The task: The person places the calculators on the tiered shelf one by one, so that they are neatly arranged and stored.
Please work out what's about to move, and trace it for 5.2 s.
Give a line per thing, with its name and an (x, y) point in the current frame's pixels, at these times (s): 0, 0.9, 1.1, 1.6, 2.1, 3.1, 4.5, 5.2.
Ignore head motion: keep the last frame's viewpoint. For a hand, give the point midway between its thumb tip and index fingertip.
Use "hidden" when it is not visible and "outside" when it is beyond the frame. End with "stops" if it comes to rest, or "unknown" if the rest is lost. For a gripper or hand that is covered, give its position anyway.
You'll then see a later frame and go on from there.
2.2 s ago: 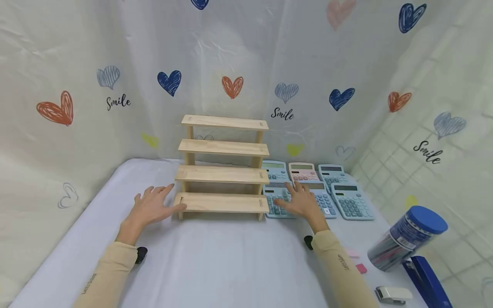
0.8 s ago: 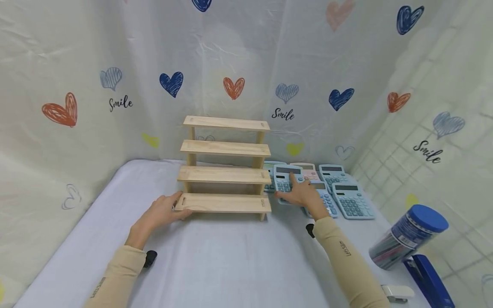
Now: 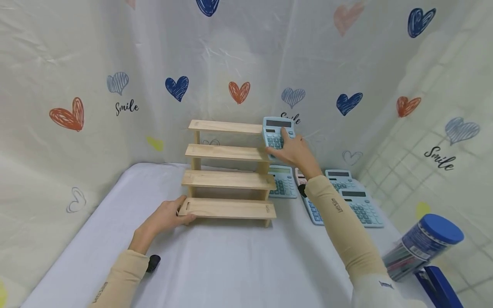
light blue calculator: (280, 135) (238, 122) (224, 122) (216, 120) stops
calculator with dark blue keys: (320, 207) (320, 207) (320, 207) (320, 207) (320, 207) (322, 204) (319, 184) (295, 137)
right hand: (281, 137) (240, 127) (225, 127) (218, 125) (248, 134) (324, 196) (322, 187) (297, 139)

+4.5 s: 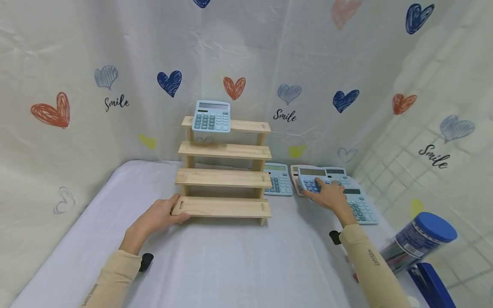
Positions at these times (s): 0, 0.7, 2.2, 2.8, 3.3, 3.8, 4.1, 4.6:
calculator with dark blue keys: (315, 183) (291, 135) (246, 119) stops
right hand: (318, 185) (293, 137) (248, 117) (279, 134) (319, 168) (350, 193) (354, 195) (351, 199)

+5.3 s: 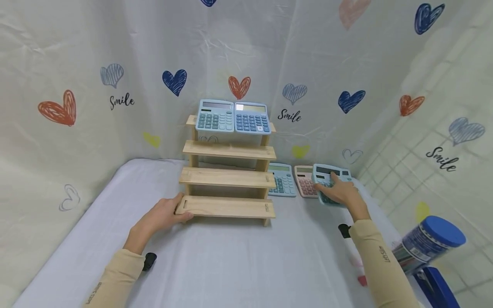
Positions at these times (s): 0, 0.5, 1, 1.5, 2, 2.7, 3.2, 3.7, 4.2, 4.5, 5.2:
pale teal calculator: (331, 184) (299, 167) (266, 159) (253, 152) (237, 148) (213, 145) stops
right hand: (332, 178) (302, 162) (268, 158) (255, 149) (238, 149) (213, 147) (218, 149) (274, 158) (288, 180) (282, 183) (282, 183)

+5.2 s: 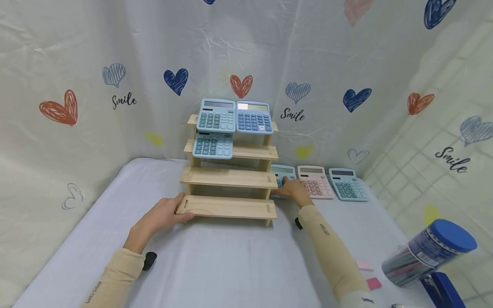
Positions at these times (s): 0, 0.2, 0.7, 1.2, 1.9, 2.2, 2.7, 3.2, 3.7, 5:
pale teal calculator: (283, 181) (284, 178) (299, 167) (285, 161) (259, 155) (256, 151) (252, 145) stops
right hand: (284, 183) (289, 181) (303, 173) (291, 169) (265, 162) (257, 156) (250, 148) (254, 145) (290, 154) (313, 181)

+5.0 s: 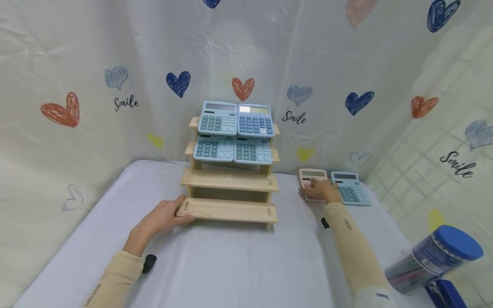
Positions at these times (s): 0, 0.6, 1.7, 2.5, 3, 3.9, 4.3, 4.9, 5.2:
pink calculator: (315, 185) (315, 189) (302, 183) (268, 190) (247, 183) (211, 175) stops
right hand: (314, 184) (314, 188) (304, 185) (272, 197) (247, 187) (210, 180) (228, 188) (297, 182) (326, 179)

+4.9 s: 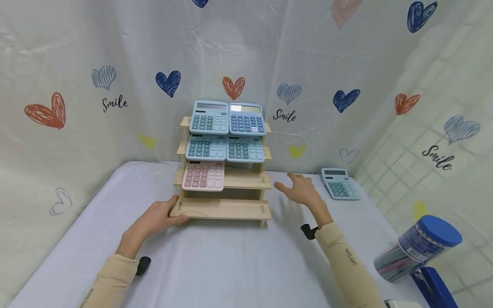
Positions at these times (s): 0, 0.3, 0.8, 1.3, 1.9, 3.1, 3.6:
pale teal calculator: (340, 184) (340, 184) (339, 184) (338, 184) (325, 184) (258, 190) (246, 180)
right hand: (289, 179) (317, 176) (338, 186) (339, 188) (329, 186) (267, 199) (249, 185)

